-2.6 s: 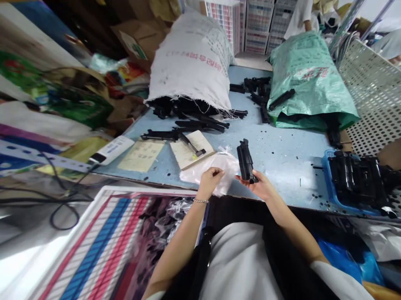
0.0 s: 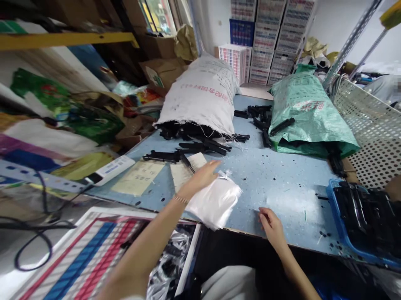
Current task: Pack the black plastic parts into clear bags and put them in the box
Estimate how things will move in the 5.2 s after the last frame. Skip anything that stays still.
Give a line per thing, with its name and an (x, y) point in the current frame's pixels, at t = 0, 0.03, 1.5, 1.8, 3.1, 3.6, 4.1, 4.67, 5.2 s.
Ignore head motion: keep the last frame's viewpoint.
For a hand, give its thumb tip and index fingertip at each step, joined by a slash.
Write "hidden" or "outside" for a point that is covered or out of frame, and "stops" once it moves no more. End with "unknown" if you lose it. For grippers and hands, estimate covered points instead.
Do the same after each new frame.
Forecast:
black plastic part: (208, 149) (208, 149) (259, 202) (255, 194) (261, 204) (281, 214) (279, 221) stops
black plastic part: hidden hidden (270, 140) (270, 140) (270, 140) (267, 134) (256, 180) (259, 192) (259, 198)
left hand: (218, 173)/(223, 162) (220, 165)/(225, 154) (264, 194)/(264, 196) (262, 185)/(261, 187) (267, 194)/(264, 194) (279, 201)/(277, 192) (259, 180)/(255, 173) (263, 197)/(256, 178) (261, 200)/(256, 181)
right hand: (260, 214)/(258, 210) (260, 214)/(258, 210) (260, 226)/(262, 228) (262, 213)/(262, 216) (266, 198)/(267, 202) (266, 140)/(269, 142) (262, 183)/(264, 180) (263, 188)/(267, 188) (266, 192)/(268, 189)

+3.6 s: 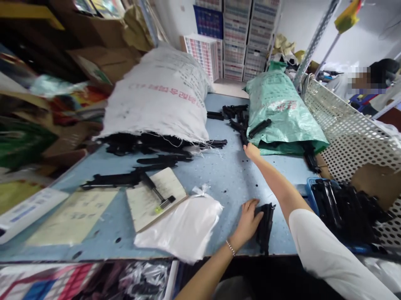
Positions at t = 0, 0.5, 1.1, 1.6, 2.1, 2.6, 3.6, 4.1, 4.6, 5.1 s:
black plastic part: (244, 139) (233, 201) (236, 222) (236, 230) (239, 235) (251, 234) (244, 240) (240, 242) (239, 241) (239, 235)
left hand: (262, 212)/(260, 201) (239, 195)/(234, 186) (243, 217)/(235, 195) (242, 222)/(235, 198) (243, 224)/(236, 199) (252, 228)/(241, 200) (246, 231)/(239, 203) (244, 231)/(239, 204) (244, 229)/(239, 203) (243, 224)/(237, 201)
right hand: (245, 145)/(248, 146) (242, 198)/(244, 193) (242, 208)/(248, 203) (246, 210)/(249, 205) (245, 208)/(251, 217) (259, 211)/(258, 211) (251, 210)/(254, 226) (247, 214)/(250, 220) (247, 211)/(250, 220) (247, 213)/(248, 224)

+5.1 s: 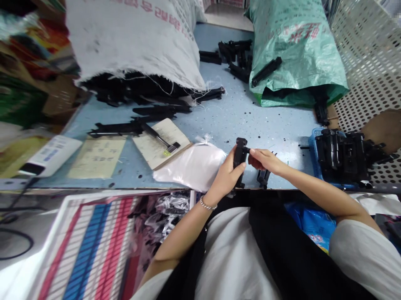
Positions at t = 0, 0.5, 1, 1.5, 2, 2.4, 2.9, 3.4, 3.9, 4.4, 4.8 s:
black plastic part: (263, 177) (263, 177) (263, 177) (263, 177) (263, 177) (263, 177) (273, 165) (267, 168) (272, 153) (277, 158) (277, 158)
black plastic part: (239, 161) (235, 156) (246, 160) (257, 161) stops
black plastic part: (266, 72) (266, 72) (265, 67) (252, 94) (239, 154) (236, 157) (253, 167) (249, 170) (255, 170) stops
black plastic part: (212, 93) (212, 93) (212, 93) (212, 93) (212, 93) (212, 93) (212, 93) (214, 96) (234, 148) (234, 162) (237, 163)
left hand: (244, 162)/(239, 144) (238, 152)/(238, 149) (245, 160)/(242, 149) (240, 141)/(238, 131) (245, 147)/(241, 149) (241, 147)/(238, 144) (249, 158)/(244, 147) (247, 158)/(242, 146) (240, 148)/(239, 141) (240, 155)/(241, 152) (241, 160)/(235, 152)
right hand: (248, 152)/(249, 165) (240, 175)/(245, 174) (270, 72)/(266, 65) (256, 105)/(254, 116) (240, 138)/(242, 141) (244, 177)/(245, 183) (262, 148)/(259, 146) (222, 99)/(219, 95) (255, 151)/(254, 160) (244, 169)/(246, 170) (241, 182)/(245, 182)

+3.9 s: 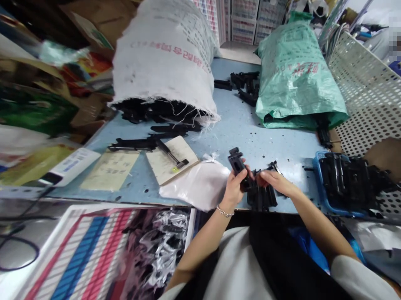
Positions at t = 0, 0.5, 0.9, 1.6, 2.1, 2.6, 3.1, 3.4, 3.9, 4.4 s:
black plastic part: (276, 173) (281, 179) (281, 179) (281, 179) (281, 179) (281, 179) (279, 178) (286, 176) stops
black plastic part: (266, 193) (266, 193) (266, 193) (266, 193) (266, 193) (266, 193) (266, 193) (281, 185) (276, 183) (276, 183)
black plastic part: (255, 194) (255, 194) (255, 194) (255, 194) (255, 194) (255, 194) (255, 194) (269, 185) stops
black plastic part: (239, 169) (239, 184) (242, 183) (249, 191) (249, 191) (249, 191) (249, 191) (256, 184) stops
black plastic part: (168, 129) (168, 129) (168, 129) (168, 130) (238, 182) (247, 183) (233, 188) (241, 186) (249, 183) (233, 174)
left hand: (246, 170)/(245, 162) (246, 178)/(246, 173) (245, 181)/(240, 172) (177, 130)/(175, 124) (240, 184)/(244, 181) (257, 178)/(255, 180) (239, 183)/(238, 183) (247, 182)/(244, 180) (231, 190)/(224, 184) (210, 186)/(209, 189)
right hand: (260, 173)/(258, 180) (250, 192)/(250, 191) (244, 203)/(249, 203) (271, 192)/(268, 187) (257, 176)/(254, 170) (260, 193)/(259, 190) (273, 185)/(273, 175) (283, 183)/(283, 173) (252, 204)/(252, 196) (237, 189)/(231, 191)

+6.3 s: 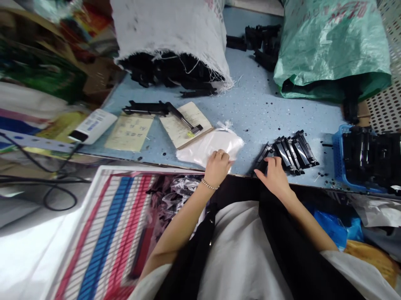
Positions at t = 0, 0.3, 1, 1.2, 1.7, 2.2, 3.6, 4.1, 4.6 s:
black plastic part: (292, 154) (292, 154) (292, 154) (292, 154) (292, 154) (292, 154) (292, 154) (292, 154) (282, 156)
black plastic part: (281, 155) (281, 155) (281, 155) (281, 155) (281, 155) (264, 160) (243, 167) (201, 207) hidden
black plastic part: (263, 159) (263, 156) (241, 166) (248, 164) (211, 199) hidden hidden hidden hidden
clear plastic bag: hidden (218, 151) (224, 155) (231, 152) (217, 191) (189, 207) hidden hidden hidden
clear plastic bag: hidden hidden hidden hidden hidden hidden (219, 150) (193, 194) hidden
left hand: (230, 160)/(228, 161) (225, 154)/(224, 158) (232, 185)/(247, 170) (223, 184)/(233, 169) (213, 200)/(214, 193) (204, 218)/(202, 217) (223, 166)/(234, 153) (212, 210)/(218, 202) unknown
right hand: (259, 170)/(265, 159) (265, 167)/(264, 158) (246, 174)/(243, 170) (249, 171)/(243, 172) (249, 184)/(241, 180) (275, 163)/(263, 160) (244, 170)/(239, 174) (271, 165)/(267, 157) (285, 167)/(290, 158)

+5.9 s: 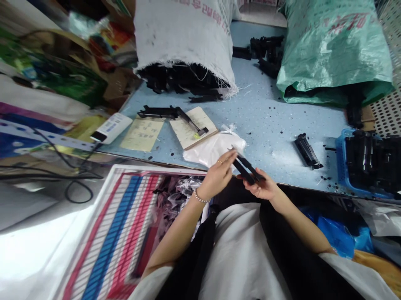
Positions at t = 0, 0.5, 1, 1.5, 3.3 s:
black plastic part: (308, 152) (308, 152) (292, 154) (285, 152) hidden
black plastic part: (246, 169) (199, 210) hidden hidden hidden
clear plastic bag: (224, 151) (194, 193) (193, 194) hidden hidden
left hand: (229, 169)/(240, 153) (203, 213)/(208, 205) (210, 193)/(208, 195) (230, 152)/(226, 156) (219, 186)/(223, 183)
right hand: (252, 168)/(244, 176) (282, 160)/(284, 150) (297, 159)/(285, 157) (290, 162)/(288, 162) (322, 124)/(320, 121)

